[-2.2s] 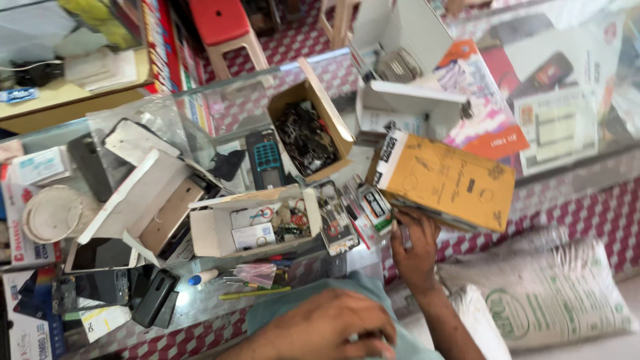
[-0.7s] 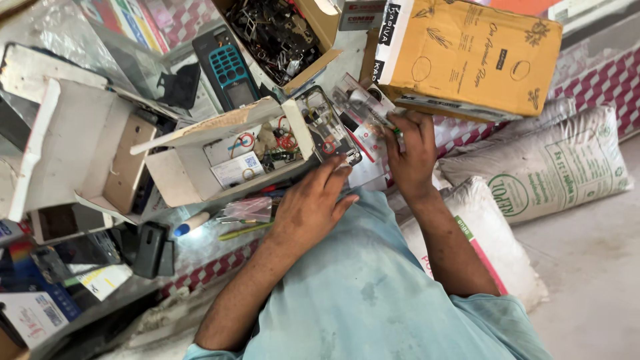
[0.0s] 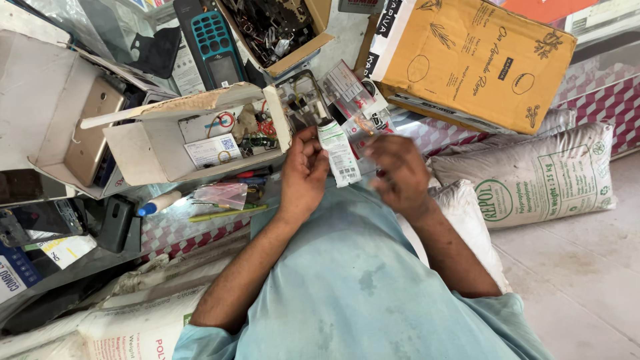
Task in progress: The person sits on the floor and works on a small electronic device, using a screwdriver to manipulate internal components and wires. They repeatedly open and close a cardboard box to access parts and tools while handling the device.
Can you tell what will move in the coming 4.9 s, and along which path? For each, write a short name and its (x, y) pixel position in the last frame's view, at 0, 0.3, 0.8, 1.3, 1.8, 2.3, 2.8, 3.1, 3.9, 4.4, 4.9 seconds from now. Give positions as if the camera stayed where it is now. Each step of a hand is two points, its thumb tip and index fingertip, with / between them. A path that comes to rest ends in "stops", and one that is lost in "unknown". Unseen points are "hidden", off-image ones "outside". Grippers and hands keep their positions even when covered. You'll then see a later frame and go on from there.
white and green glue tube: (339, 155) (339, 167) (339, 188) (331, 188) (330, 187) (328, 187) (331, 178) (325, 177) (312, 184) (334, 176) (329, 162)
bunch of colored rubber bands: hidden hidden hidden hidden hidden hidden (349, 96) (343, 112) (318, 152) (346, 130) (337, 160)
opened phone with exposed internals: (305, 103) (305, 103) (305, 103) (319, 104) (327, 146) (325, 152) (329, 140) stops
left hand: (326, 153)/(321, 130) (328, 161)/(329, 139) (335, 181)/(328, 158) (325, 186)/(315, 161) (322, 184)/(311, 162) (319, 182)/(307, 160) (321, 184)/(305, 154) (315, 181)/(303, 156) (296, 191)/(291, 167) (323, 182)/(310, 155) (325, 187)/(310, 162)
right hand: (360, 174)/(369, 150) (375, 128)/(390, 105) (374, 125)/(382, 105) (342, 146)/(347, 111) (347, 117)/(340, 110) (339, 124)/(335, 118) (359, 108)/(356, 103) (354, 123)/(352, 122) (326, 165)/(324, 159) (356, 142)/(354, 138) (338, 170)/(340, 162)

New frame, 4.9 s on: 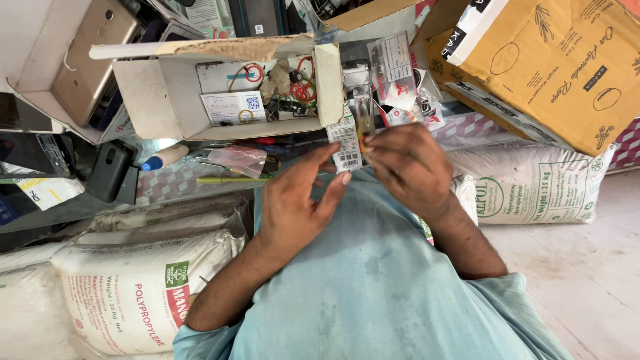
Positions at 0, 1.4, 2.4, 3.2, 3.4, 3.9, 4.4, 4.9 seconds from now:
bunch of colored rubber bands: (364, 146) (290, 210) (269, 172) (278, 105) (281, 114) (291, 141) (302, 172) (356, 143)
left hand: (344, 174)/(332, 143) (271, 215)/(282, 203) (257, 181)/(259, 164) (268, 109)/(274, 93) (275, 103)/(279, 95) (280, 99)/(283, 92) (281, 175)/(293, 158) (254, 131)/(262, 111)
right hand: (361, 157)/(369, 150) outside (426, 260)/(456, 249) (370, 148)/(373, 143) (381, 137)/(383, 127) (411, 129)/(416, 118) (303, 204)/(328, 152) (360, 138)/(362, 134)

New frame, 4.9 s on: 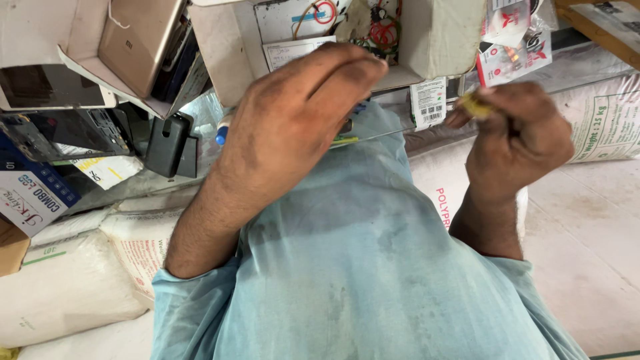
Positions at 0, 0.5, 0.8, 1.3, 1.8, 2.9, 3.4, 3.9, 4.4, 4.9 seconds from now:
white cardboard box with torn lid: (335, 40) (335, 40) (322, 37) (335, 42) (341, 47) (343, 47) (366, 43) (366, 43) (366, 43) (339, 45)
bunch of colored rubber bands: (474, 105) (462, 49) (467, 47) (467, 45) hidden (474, 45) (423, 128) (412, 107) (436, 117) (456, 98)
left hand: (360, 100)/(374, 73) (367, 62)/(375, 48) (374, 26)/(372, 26) (372, 39)/(375, 28) (385, 38)/(393, 19) (395, 43)/(394, 29) (415, 155)/(405, 137) (404, 162)/(414, 140) (372, 86)/(377, 70) (387, 34)/(387, 35)
right hand: (484, 99)/(483, 93) (472, 47)/(474, 41) (471, 45)/(476, 37) (468, 42)/(475, 36) (470, 42)/(474, 39) (482, 47)/(487, 41) (432, 128)/(421, 105) (434, 99)/(406, 107) (444, 114)/(432, 121) (462, 99)/(452, 104)

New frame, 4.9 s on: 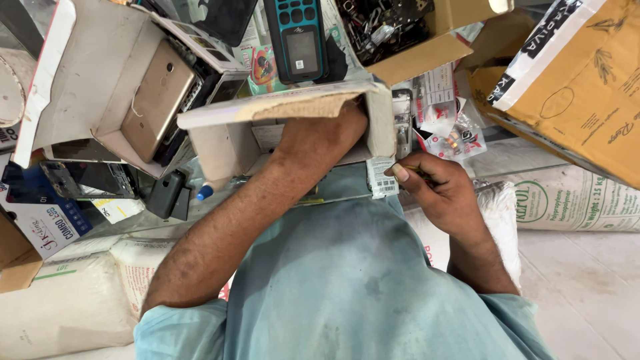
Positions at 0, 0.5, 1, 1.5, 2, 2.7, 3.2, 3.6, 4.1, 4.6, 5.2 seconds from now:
white cardboard box with torn lid: (292, 128) (298, 138) (298, 138) (297, 137) (281, 151) (289, 147) (268, 143) (266, 164) (266, 164) (273, 154) (269, 159)
bunch of colored rubber bands: (396, 170) (392, 199) (392, 189) (382, 195) (383, 190) (376, 198) (367, 197) (350, 213) (363, 198) stops
left hand: (339, 117)/(339, 117) (347, 216)/(359, 206) (319, 189)/(326, 172) (312, 140)/(318, 125) (296, 158)/(299, 142) (288, 165)/(286, 162) (271, 135)/(264, 137) (328, 220)/(326, 216) (311, 178)/(311, 170) (307, 135)/(307, 132) (300, 160)/(298, 155)
right hand: (400, 172)/(395, 174) (408, 180)/(383, 187) (391, 186)/(378, 193) (368, 200)/(369, 202) (373, 198)/(369, 202) (370, 203)/(367, 205) (358, 203)/(356, 204) (356, 191)/(337, 197) (359, 205)/(352, 204) (353, 203)/(345, 200) (355, 201)/(350, 203)

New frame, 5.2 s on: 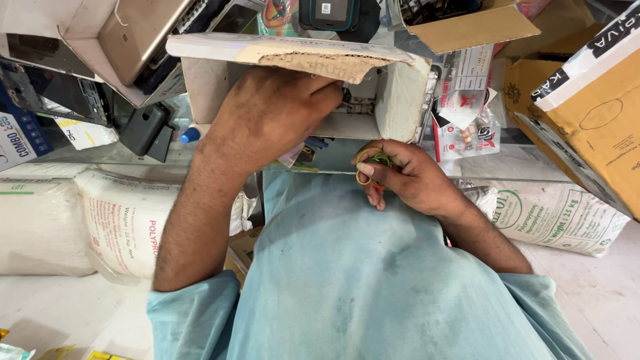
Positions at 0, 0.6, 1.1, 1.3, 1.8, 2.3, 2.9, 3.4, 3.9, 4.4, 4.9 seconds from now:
white cardboard box with torn lid: (303, 88) (309, 85) (310, 78) (311, 74) (316, 91) (292, 83) (293, 81) (339, 69) (335, 63) (329, 67) (339, 66)
bunch of colored rubber bands: (372, 169) (369, 171) (368, 175) (366, 175) (368, 170) (372, 165) (378, 170) (402, 156) (457, 117) (455, 111) (465, 110)
white paper slip with QR code: hidden hidden hidden hidden (304, 78) (283, 82) hidden hidden hidden hidden hidden
left hand: (323, 108)/(323, 101) (336, 97)/(336, 90) (343, 97)/(341, 78) (342, 91)/(337, 76) (285, 106)/(276, 84) (275, 150)/(273, 128) (272, 132)/(282, 115) (322, 84)/(334, 72) (343, 72)/(350, 64) (348, 68)/(353, 59) (335, 75)/(362, 53)
right hand: (365, 168)/(358, 169) (362, 172)/(358, 172) (361, 177)/(355, 176) (360, 178)/(353, 176) (366, 171)/(352, 165) (363, 175)/(356, 170) (357, 169)/(361, 167) (391, 150)/(396, 149) (443, 116)/(456, 109) (451, 113)/(460, 103) (455, 109)/(463, 104)

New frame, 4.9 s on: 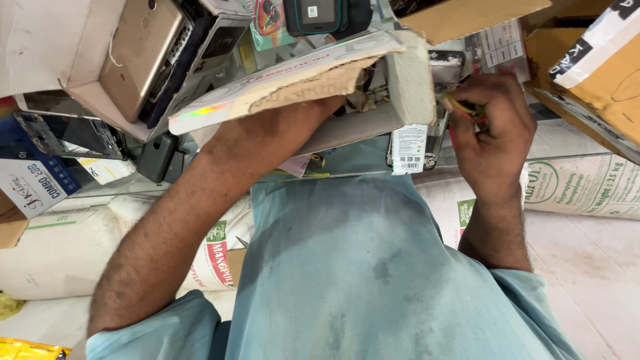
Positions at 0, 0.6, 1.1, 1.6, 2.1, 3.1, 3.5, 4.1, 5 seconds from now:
white cardboard box with torn lid: (310, 100) (331, 92) (322, 91) (314, 90) (313, 88) (315, 89) (313, 89) (302, 95) (298, 100)
bunch of colored rubber bands: (464, 108) (478, 107) (468, 102) (465, 101) (464, 100) (468, 99) (462, 96) stops
left hand: (317, 95)/(341, 70) (333, 92)/(341, 66) (329, 80)/(339, 55) (321, 77)/(330, 51) (333, 77)/(343, 52) (326, 76)/(334, 52) (331, 76)/(337, 56) (298, 79)/(300, 63) (302, 85)/(298, 78)
right hand: (453, 106)/(461, 103) (453, 86)/(469, 88) (447, 85)/(461, 86) (453, 88)/(458, 86) (455, 87)/(458, 82) (458, 89)/(461, 82) (452, 87)/(458, 82) (449, 85)/(458, 81) (448, 82)/(457, 80)

